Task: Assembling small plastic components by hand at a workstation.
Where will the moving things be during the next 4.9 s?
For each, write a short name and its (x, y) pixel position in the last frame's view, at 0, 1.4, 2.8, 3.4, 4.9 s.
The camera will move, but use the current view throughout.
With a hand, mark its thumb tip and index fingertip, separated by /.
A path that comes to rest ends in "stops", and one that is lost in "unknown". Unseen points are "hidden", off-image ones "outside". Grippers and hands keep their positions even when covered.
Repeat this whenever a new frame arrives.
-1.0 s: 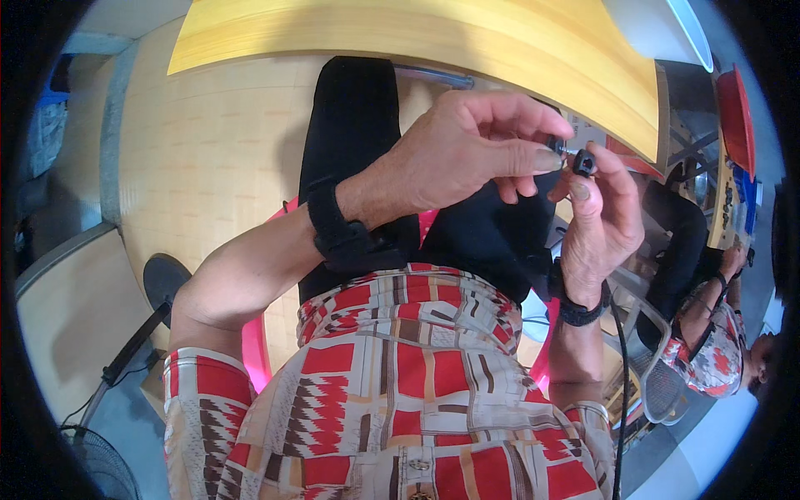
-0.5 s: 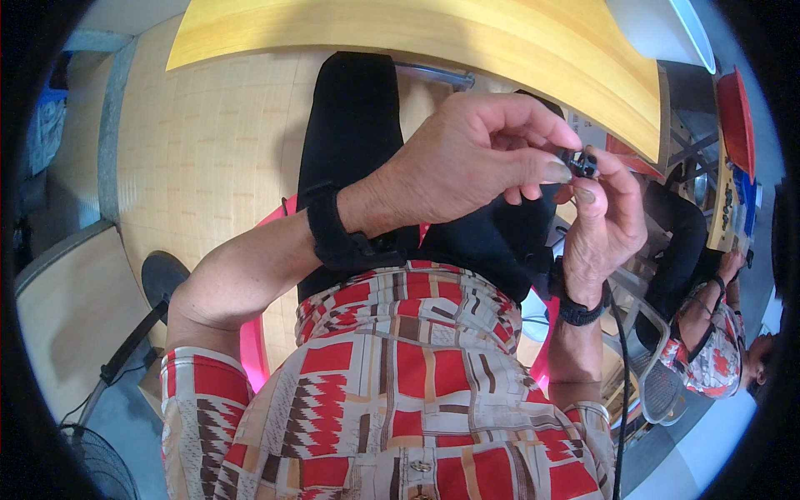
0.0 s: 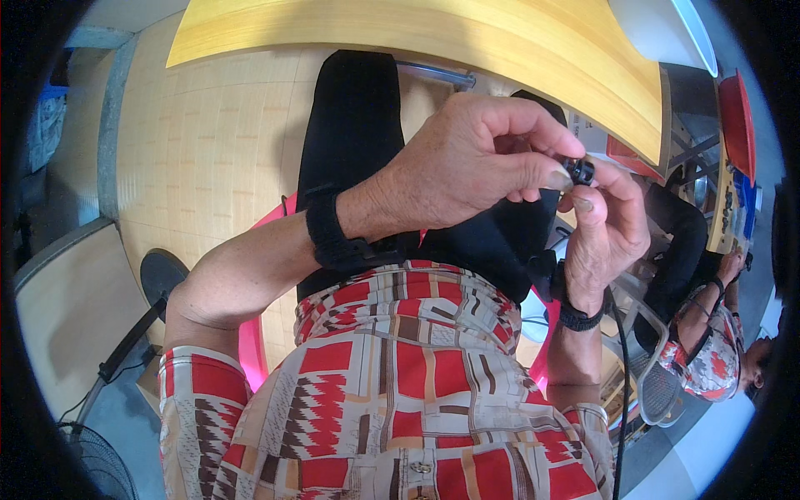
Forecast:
small black plastic housing: (581, 171) (570, 156) (564, 137) (568, 149) (596, 162)
left hand: (561, 178)/(574, 153) (544, 162)/(556, 138) (545, 140)/(549, 133) (550, 149)/(552, 142) (573, 165)/(575, 149)
right hand: (565, 189)/(585, 164) (567, 177)/(578, 141) (546, 154)/(568, 126) (550, 162)/(568, 128) (577, 163)/(593, 146)

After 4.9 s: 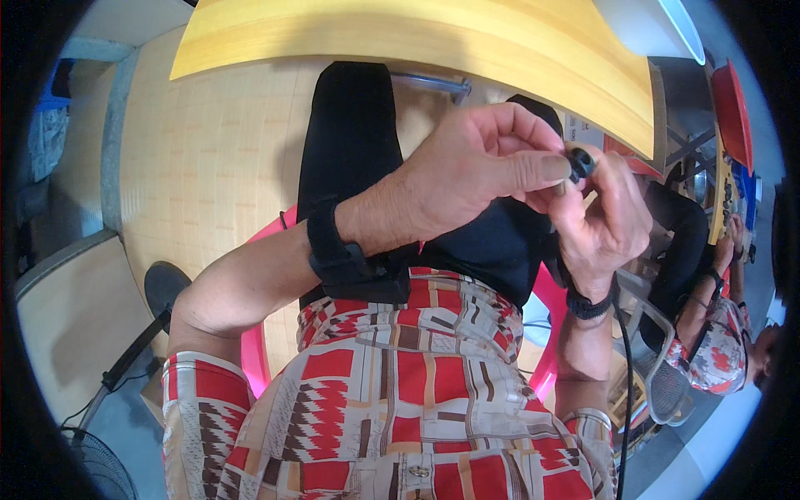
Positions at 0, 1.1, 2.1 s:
small black plastic housing: (580, 162) (574, 155) (569, 146)
right hand: (561, 165)/(576, 147) (566, 176)/(575, 136) (560, 172)/(568, 132)

